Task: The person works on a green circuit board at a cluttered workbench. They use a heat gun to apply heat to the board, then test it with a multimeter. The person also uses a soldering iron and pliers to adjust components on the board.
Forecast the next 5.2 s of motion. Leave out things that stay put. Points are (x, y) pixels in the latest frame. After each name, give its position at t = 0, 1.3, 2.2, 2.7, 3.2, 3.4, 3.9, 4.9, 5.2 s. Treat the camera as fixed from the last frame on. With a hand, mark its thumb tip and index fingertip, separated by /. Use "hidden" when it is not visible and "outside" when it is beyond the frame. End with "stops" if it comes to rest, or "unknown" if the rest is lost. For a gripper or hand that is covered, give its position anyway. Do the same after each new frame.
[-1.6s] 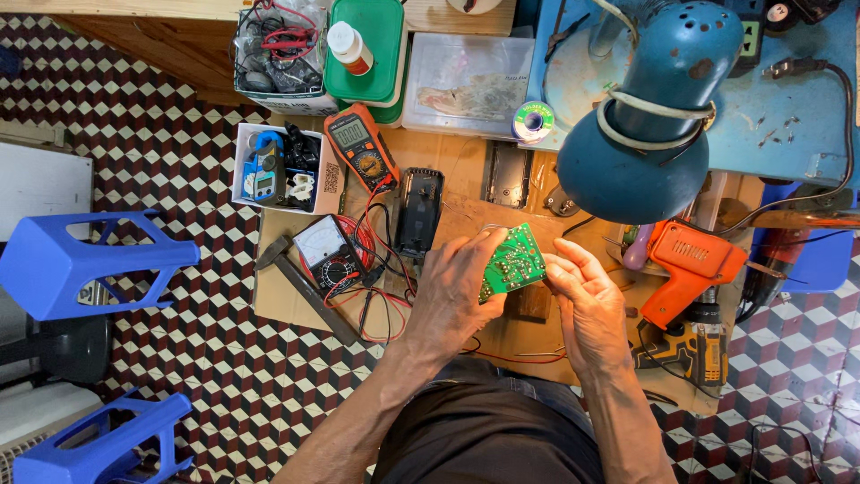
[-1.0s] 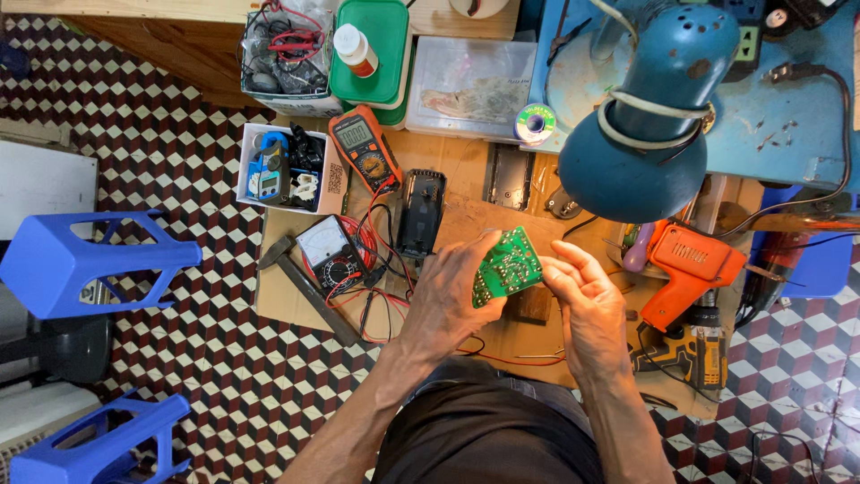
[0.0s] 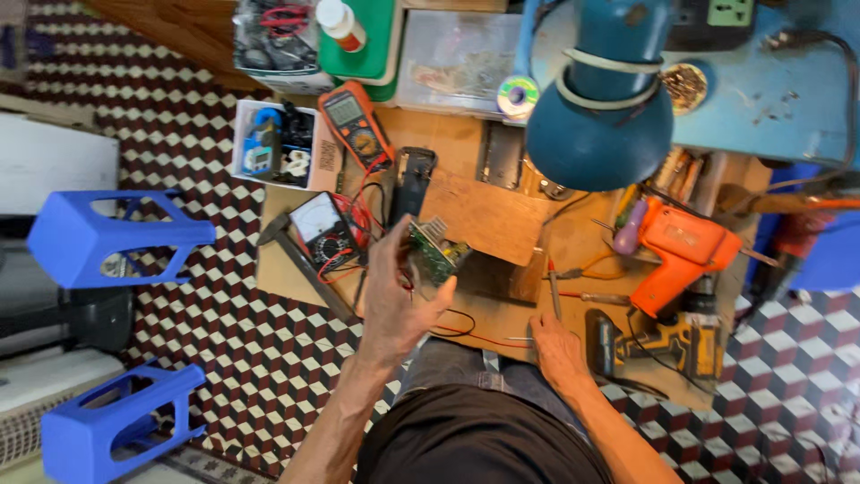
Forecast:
green circuit board: (434, 254) (423, 258) (425, 261) (425, 265) (393, 247) (390, 258) (385, 268) (406, 263) (430, 273)
thin looped metal tool: (524, 339) (457, 329) (461, 325) (473, 372) (504, 252) (453, 208) (401, 180) (414, 184) (448, 202)
left hand: (451, 283)/(404, 218) (441, 294)/(389, 235) (437, 304)/(391, 239) (439, 303)/(394, 240) (392, 284)/(379, 208) (389, 298)/(380, 222) (381, 308)/(373, 232) (398, 306)/(399, 224) (411, 305)/(434, 235)
right hand: (541, 339)/(536, 329) (464, 343)/(461, 333) (462, 337)/(461, 315) (462, 345)/(456, 319) (462, 250)/(448, 252) (418, 216)/(410, 205) (388, 185)/(386, 196) (405, 178)/(404, 183) (446, 185)/(450, 194)

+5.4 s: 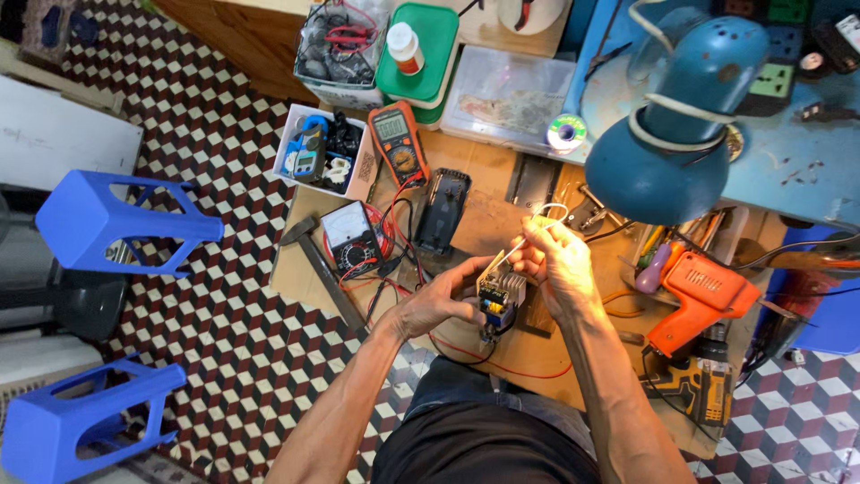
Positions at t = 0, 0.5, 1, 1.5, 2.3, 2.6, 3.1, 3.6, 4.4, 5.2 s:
green circuit board: (499, 298) (511, 270) (522, 269) (510, 254) (475, 255) (482, 254) (495, 262) stops
thin looped metal tool: (527, 238) (686, 270) outside outside (686, 212) (655, 277) (583, 236) (578, 235) (561, 231) (549, 232)
blue desk lamp: (669, 141) (669, 141) (684, 112) (655, 82) (622, 123) stops
left hand: (481, 325)/(506, 261) (493, 287)/(515, 228) (503, 282)/(525, 226) (495, 269)/(514, 216) (453, 241)/(487, 232) (451, 224)/(493, 228) (472, 221)/(513, 233) (474, 225)/(508, 236) (471, 227)/(502, 234) (477, 233)/(514, 240)
right hand: (530, 225)/(525, 228) (682, 262)/(678, 247) (669, 55)/outside outside (853, 163)/(818, 156) (676, 265)/(643, 270) (572, 233)/(571, 226) (565, 233)/(566, 224) stops

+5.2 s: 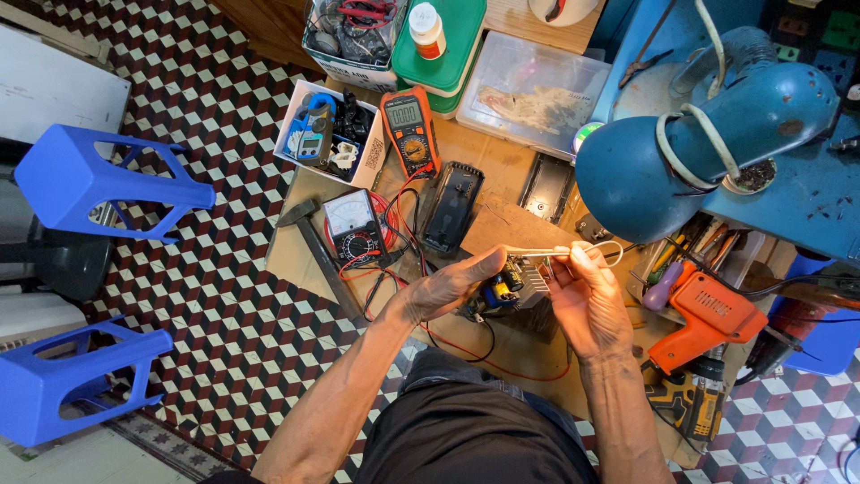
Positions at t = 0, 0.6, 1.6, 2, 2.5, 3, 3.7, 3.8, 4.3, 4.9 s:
green circuit board: (511, 282) (482, 282) (509, 245) (504, 249) (504, 245) (497, 246) (504, 273) (504, 274) (508, 271) (512, 267)
thin looped metal tool: (567, 251) (517, 218) (496, 167) (488, 178) (460, 211) (458, 220) hidden hidden hidden hidden
orange soldering gun: (714, 311) (714, 311) (714, 311) (714, 311) (714, 311) (714, 311) (726, 335) (721, 330) (766, 390) (786, 270)
left hand: (496, 253)/(530, 257) (507, 318)/(491, 259) (503, 208)/(481, 186) (494, 173)/(507, 176) (460, 212)/(466, 198) (471, 225)/(477, 222) (473, 228)/(471, 231) (473, 229)/(473, 231) (477, 226)/(479, 224) (484, 216)/(484, 219)
right hand: (580, 255)/(580, 249) (519, 226)/(508, 220) (521, 196)/(518, 190) (540, 199)/(549, 180) (480, 261)/(537, 230) (477, 271)/(531, 233) (672, 362)/(704, 371) (675, 353)/(740, 366) (710, 401)/(750, 398) (729, 249)/(766, 240)

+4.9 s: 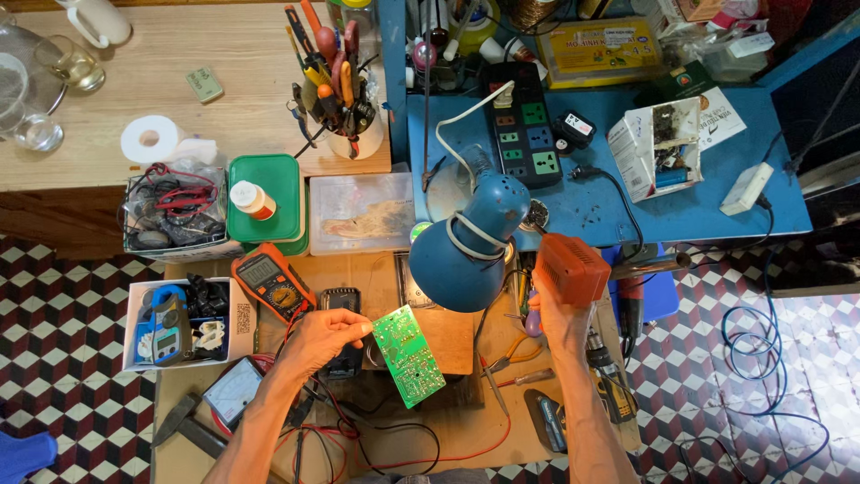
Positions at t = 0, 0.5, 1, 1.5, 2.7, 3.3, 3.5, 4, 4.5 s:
orange soldering gun: (572, 270) (559, 275) (579, 268) (479, 370) (465, 369) (464, 367) (464, 369) (463, 372) (459, 380)
right hand: (537, 272)/(553, 256) (539, 285)/(548, 277) (540, 264)/(570, 244) (448, 373)/(456, 356) (430, 387)/(444, 358) (430, 383)/(445, 352) (428, 383)/(444, 355) (428, 384)/(440, 365) (426, 394)/(435, 373)

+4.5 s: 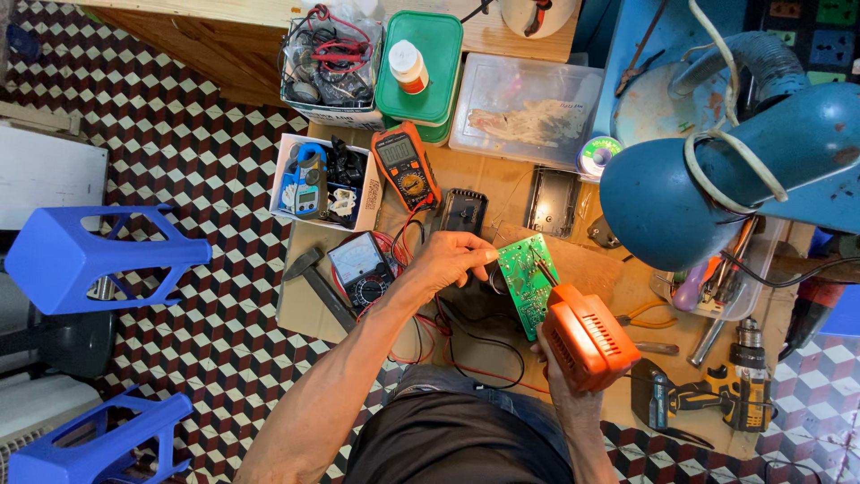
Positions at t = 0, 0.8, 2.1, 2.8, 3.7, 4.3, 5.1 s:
green circuit board: (531, 285) (530, 293) (518, 267) (578, 304) (554, 305) (543, 308) (548, 311)
orange soldering gun: (589, 336) (620, 402) (741, 310) stops
left hand: (492, 252)/(492, 256) (484, 263)/(485, 266) (488, 255)/(491, 261) (542, 287)/(550, 284) (558, 283)/(561, 278) (552, 285)/(552, 276) (545, 289)/(545, 282)
right hand: (540, 333)/(556, 316) (588, 376)/(600, 368) (496, 287)/(552, 239) (562, 346)/(594, 273) (550, 337)/(561, 280) stops

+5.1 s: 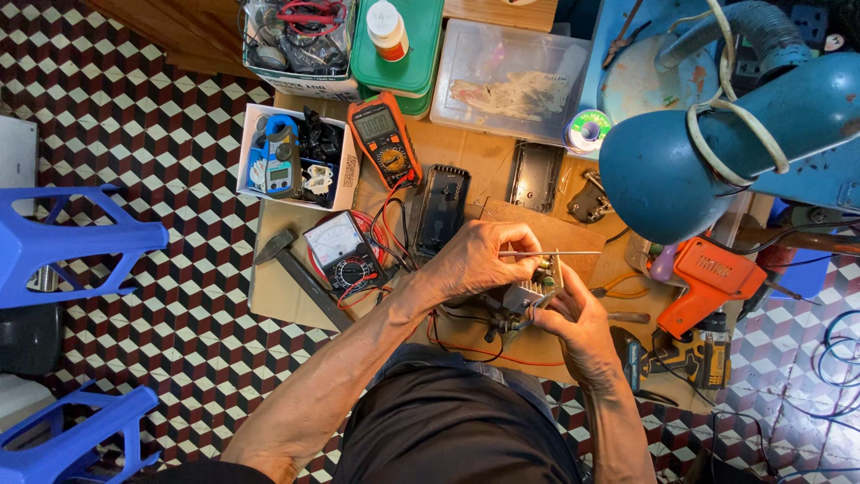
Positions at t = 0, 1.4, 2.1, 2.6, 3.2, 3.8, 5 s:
green circuit board: (535, 286) (529, 283) (537, 281) (538, 281) (535, 283) (537, 281) (539, 230)
left hand: (535, 264)/(534, 257) (535, 258)/(531, 251) (537, 255)/(539, 252) (539, 260)/(545, 254) (539, 264)/(542, 257) (531, 253)/(538, 250) (421, 252)/(419, 246)
right hand: (533, 315)/(541, 259) (528, 311)/(542, 254) (538, 312)/(539, 256) (536, 309)/(542, 253) (534, 310)/(543, 254) (536, 308)/(546, 252) (547, 247)/(550, 206)

